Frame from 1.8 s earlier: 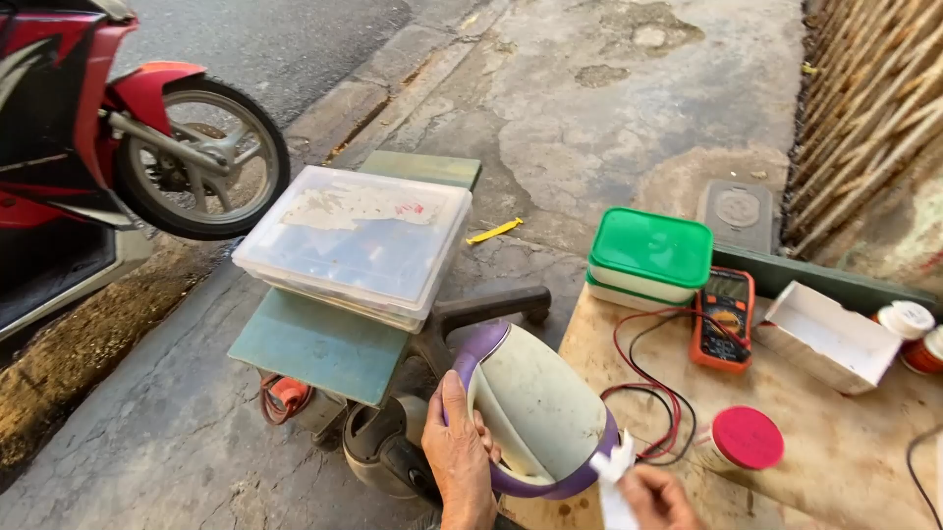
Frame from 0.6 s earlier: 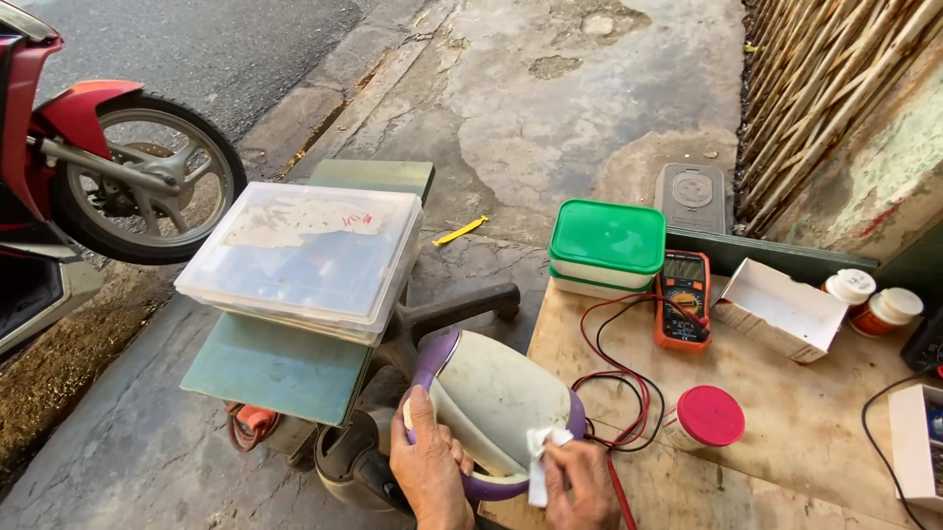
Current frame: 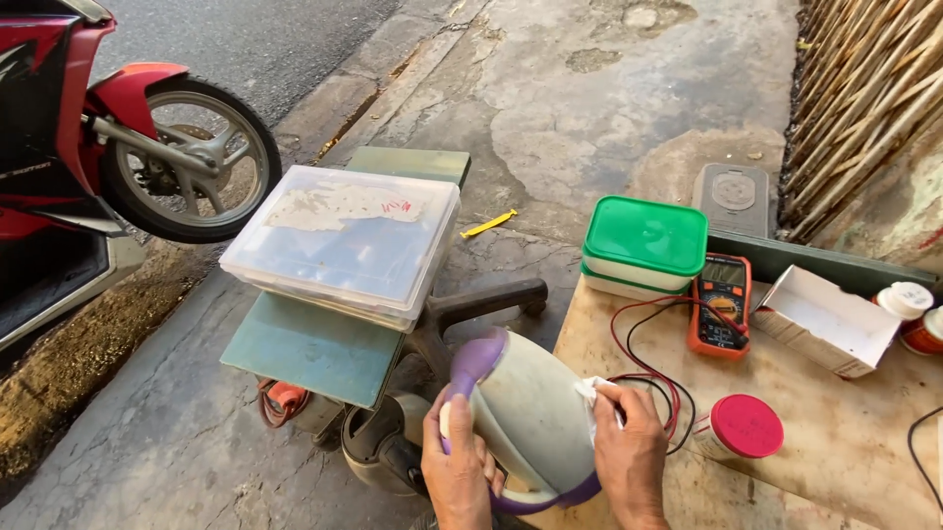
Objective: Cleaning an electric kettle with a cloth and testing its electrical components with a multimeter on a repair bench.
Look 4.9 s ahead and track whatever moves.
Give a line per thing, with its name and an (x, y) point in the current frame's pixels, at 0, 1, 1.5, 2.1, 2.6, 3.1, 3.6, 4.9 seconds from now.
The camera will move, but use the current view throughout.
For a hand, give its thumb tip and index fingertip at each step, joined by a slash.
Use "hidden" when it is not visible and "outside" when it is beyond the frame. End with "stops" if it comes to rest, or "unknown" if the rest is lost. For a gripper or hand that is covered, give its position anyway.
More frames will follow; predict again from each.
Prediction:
white and purple electric kettle: (530, 420) (564, 448) (565, 457) (559, 471) (541, 489) (585, 462) (570, 469) (547, 398)
small white cloth: (592, 395) (625, 423) (639, 437) (537, 391) (518, 448) (476, 487) (588, 404) (550, 488)
left hand: (456, 396)/(460, 389) (477, 459)/(507, 439) (457, 425)/(506, 464) (462, 437)/(493, 479) (469, 440)/(493, 474) (475, 442)/(491, 458) (454, 426)/(489, 482) (489, 346)/(489, 357)
right hand: (602, 399)/(598, 390) (623, 427)/(613, 430) (649, 432)/(647, 418) (548, 383)/(540, 382) (533, 455)/(535, 465) (493, 493)/(487, 489) (594, 391)/(583, 388) (570, 493)/(562, 490)

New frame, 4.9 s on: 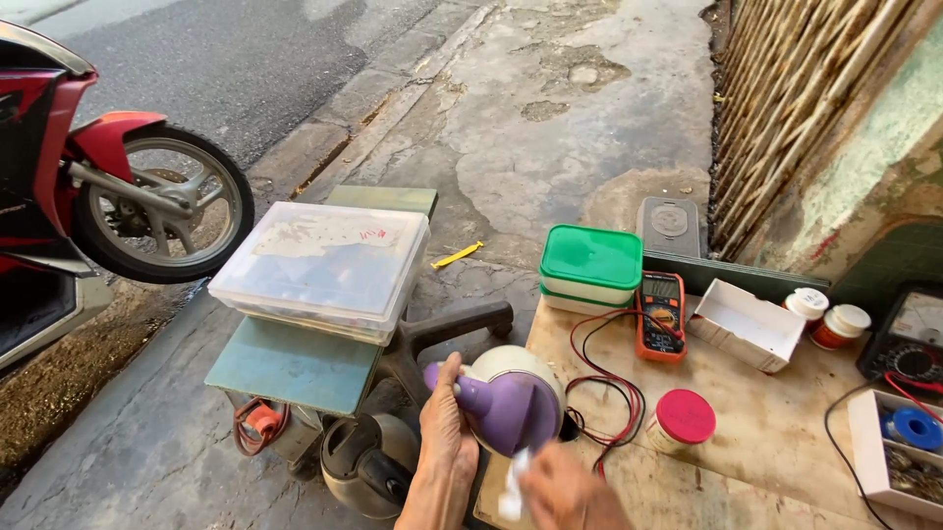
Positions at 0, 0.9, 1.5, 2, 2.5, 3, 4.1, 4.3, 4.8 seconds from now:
white and purple electric kettle: (510, 400) (533, 433) (533, 442) (537, 440) (503, 437) (496, 430) (490, 418) (482, 421) (483, 423)
small white cloth: (516, 483) (525, 361) (509, 378) (529, 356) (514, 424) (497, 440) (539, 426) (481, 509) (557, 385)
left hand: (457, 356)/(458, 368) (495, 406)/(504, 416) (502, 422)/(497, 408) (502, 438)/(498, 417) (466, 393)/(462, 395) (447, 374)/(440, 371) (423, 369)/(420, 379) (418, 374)/(416, 384) (419, 376)/(423, 394)
right hand: (534, 486)/(527, 482) (533, 360)/(532, 360) (520, 381)/(511, 372) (536, 374)/(522, 365) (534, 430)/(513, 411) (525, 455)/(499, 426) (553, 443)/(543, 430) (559, 445)/(545, 420) (563, 409)/(552, 382)

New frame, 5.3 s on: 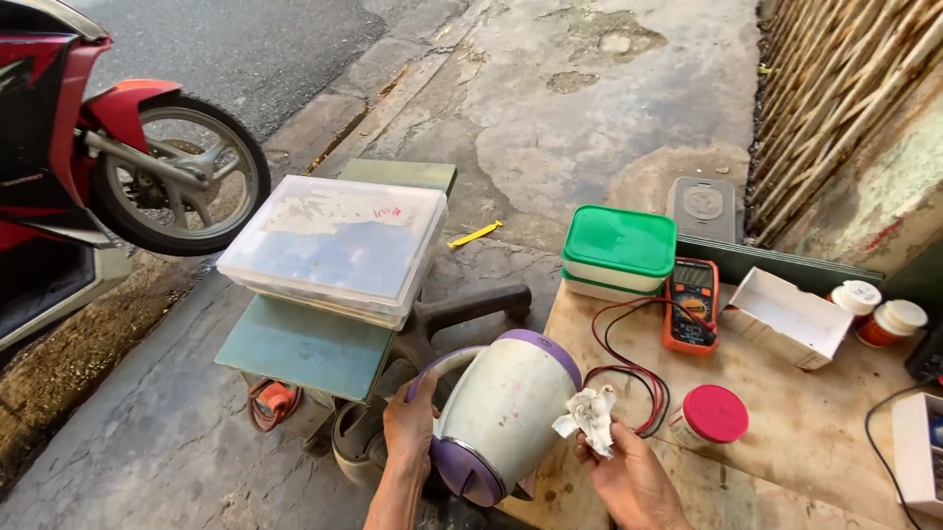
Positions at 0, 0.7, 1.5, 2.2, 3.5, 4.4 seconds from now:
white and purple electric kettle: (504, 414) (498, 414) (506, 417) (525, 429) (529, 438) (499, 399)
small white cloth: (589, 417) (562, 371) (547, 363) hidden (562, 373) (555, 385)
left hand: (428, 370)/(432, 383) (423, 380)/(429, 391) (438, 369)/(429, 378) (462, 368)/(456, 369) (530, 480)/(520, 456) (492, 461)/(451, 395)
right hand: (610, 422)/(595, 405) (575, 378)/(570, 362) (544, 368)/(544, 358) (501, 380)/(495, 383) (574, 388)/(566, 386) (559, 388)/(551, 377)

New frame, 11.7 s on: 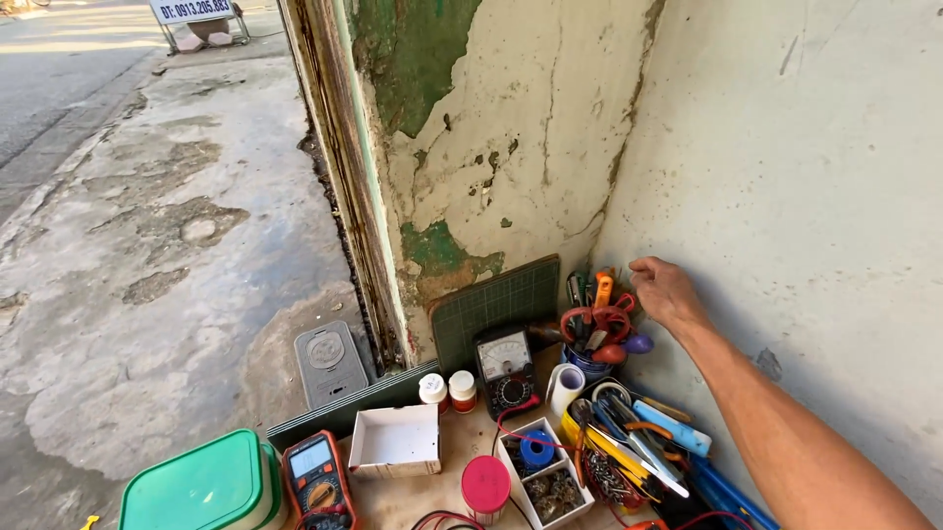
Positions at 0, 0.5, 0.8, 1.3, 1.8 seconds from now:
paintbrush with orange handle: hidden hidden (648, 217) outside outside
right hand: (638, 276)/(629, 270) (641, 285)/(628, 291) (679, 207)/(679, 218) outside outside

